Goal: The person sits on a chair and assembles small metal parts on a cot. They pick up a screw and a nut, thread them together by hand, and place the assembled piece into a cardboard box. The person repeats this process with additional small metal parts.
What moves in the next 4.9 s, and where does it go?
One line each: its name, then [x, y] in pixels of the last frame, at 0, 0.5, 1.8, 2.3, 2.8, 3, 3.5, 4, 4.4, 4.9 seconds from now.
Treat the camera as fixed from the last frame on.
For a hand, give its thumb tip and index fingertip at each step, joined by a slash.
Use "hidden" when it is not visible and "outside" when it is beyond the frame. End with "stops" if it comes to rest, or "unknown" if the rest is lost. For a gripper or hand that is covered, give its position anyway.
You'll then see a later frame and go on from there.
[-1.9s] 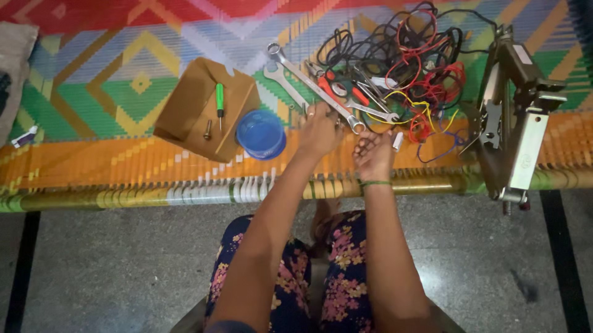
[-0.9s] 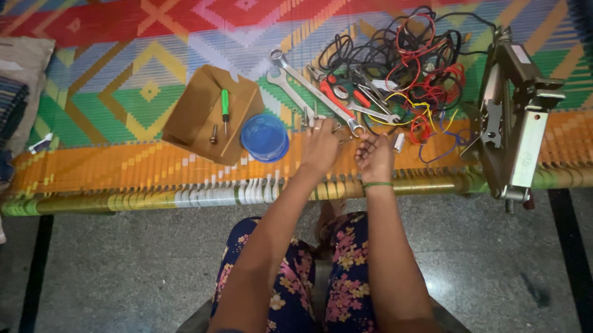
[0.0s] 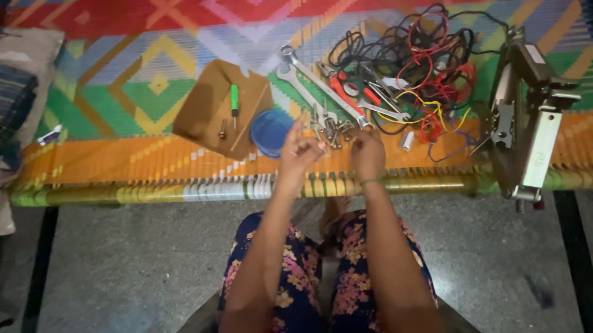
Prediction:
long metal bolt: [333, 146] [316, 169] [329, 156] [326, 158] [325, 156] stops
left hand: [320, 145]/[310, 124] [314, 171]/[312, 162] [317, 159]/[317, 155] [319, 160]/[319, 156] [315, 157]/[314, 154] [316, 158]/[315, 154] [314, 159]/[315, 155] stops
right hand: [358, 141]/[352, 130] [359, 133]/[361, 129] [343, 146]/[341, 167] [337, 155]/[335, 161] [335, 158]/[335, 153] [345, 148]/[341, 158] [341, 152]/[339, 153] [345, 149]/[339, 161] [362, 140]/[340, 164] [364, 141]/[339, 156]

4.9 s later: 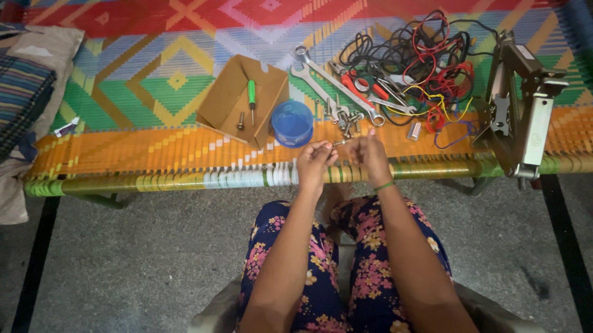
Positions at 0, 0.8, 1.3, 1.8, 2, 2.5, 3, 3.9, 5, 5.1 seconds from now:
left hand: [327, 145]/[327, 144] [337, 151]/[337, 145] [334, 149]/[334, 144] [336, 149]/[336, 145] [335, 148]/[336, 144] [335, 148]/[336, 145] [337, 150]/[338, 146] stops
right hand: [375, 130]/[352, 146] [375, 131]/[364, 146] [392, 122]/[368, 150] [388, 127]/[366, 143] [390, 125]/[372, 153] [385, 130]/[357, 145] [356, 143]/[351, 142] [357, 134]/[355, 152] [356, 145]/[355, 145] [358, 143]/[356, 143]

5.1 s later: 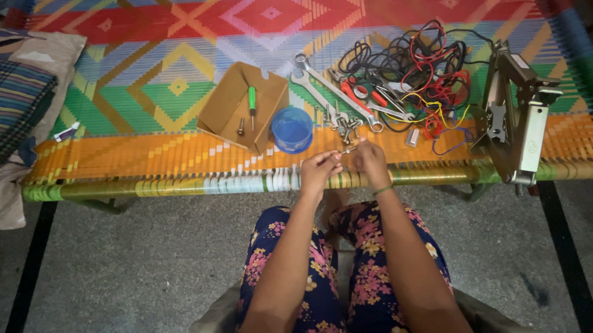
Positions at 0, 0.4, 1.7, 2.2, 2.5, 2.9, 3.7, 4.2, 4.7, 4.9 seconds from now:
right hand: [356, 148]/[354, 148] [355, 149]/[352, 149] [358, 145]/[349, 152] [352, 154]/[349, 149] [355, 145]/[350, 152] [351, 148]/[346, 153] [347, 157]/[345, 152] [346, 154]/[346, 151] [352, 148]/[349, 157] [345, 158]/[345, 154]

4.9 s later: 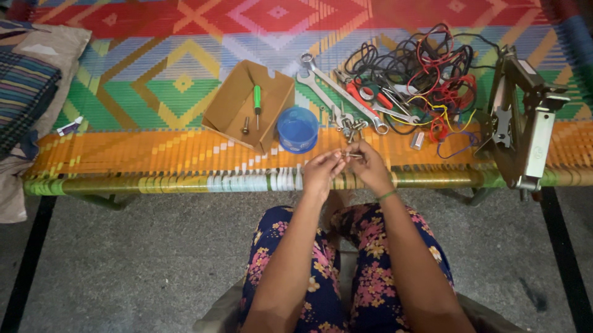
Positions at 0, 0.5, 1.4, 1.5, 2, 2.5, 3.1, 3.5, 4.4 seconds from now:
right hand: [349, 158]/[349, 154] [348, 158]/[345, 153] [351, 152]/[350, 153] [355, 146]/[351, 151] [352, 151]/[351, 148] [353, 150]/[350, 155] [352, 150]/[352, 158] [349, 157]/[350, 155] [354, 154]/[353, 153]

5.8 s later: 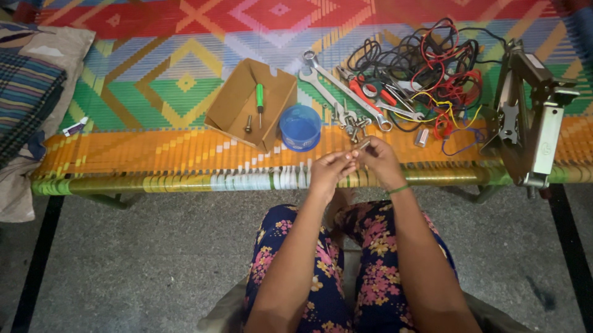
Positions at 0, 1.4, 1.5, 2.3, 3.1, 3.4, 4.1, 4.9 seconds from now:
right hand: [356, 152]/[357, 150] [354, 154]/[355, 151] [354, 152]/[355, 153] [353, 151]/[353, 146] [354, 146]/[357, 163] [358, 144]/[354, 146] stops

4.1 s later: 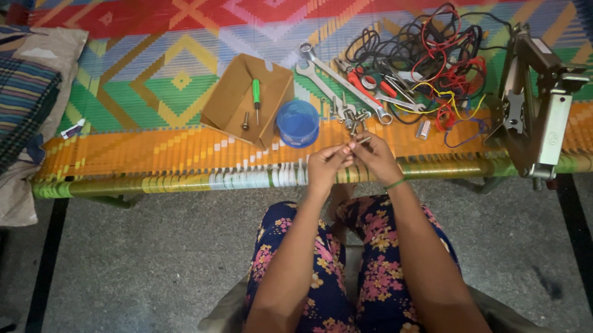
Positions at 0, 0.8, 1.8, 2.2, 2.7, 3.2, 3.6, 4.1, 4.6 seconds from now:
long metal bolt: [361, 142] [357, 139] [354, 152] [353, 150] [316, 136] [281, 124] [254, 114] stops
left hand: [346, 149]/[350, 146] [342, 146]/[347, 146] [352, 154]/[354, 147] [351, 153]/[349, 141] [247, 111]/[241, 113] [236, 112]/[233, 114] [326, 103]/[323, 102] [325, 118]/[327, 119] [336, 164]/[337, 162]
right hand: [352, 145]/[350, 144] [354, 147]/[353, 140] [358, 148]/[358, 160] [357, 141]/[355, 155] [368, 123]/[359, 144] [368, 127]/[366, 140] [369, 125]/[368, 140] [371, 123]/[368, 137] [367, 129]/[366, 139]

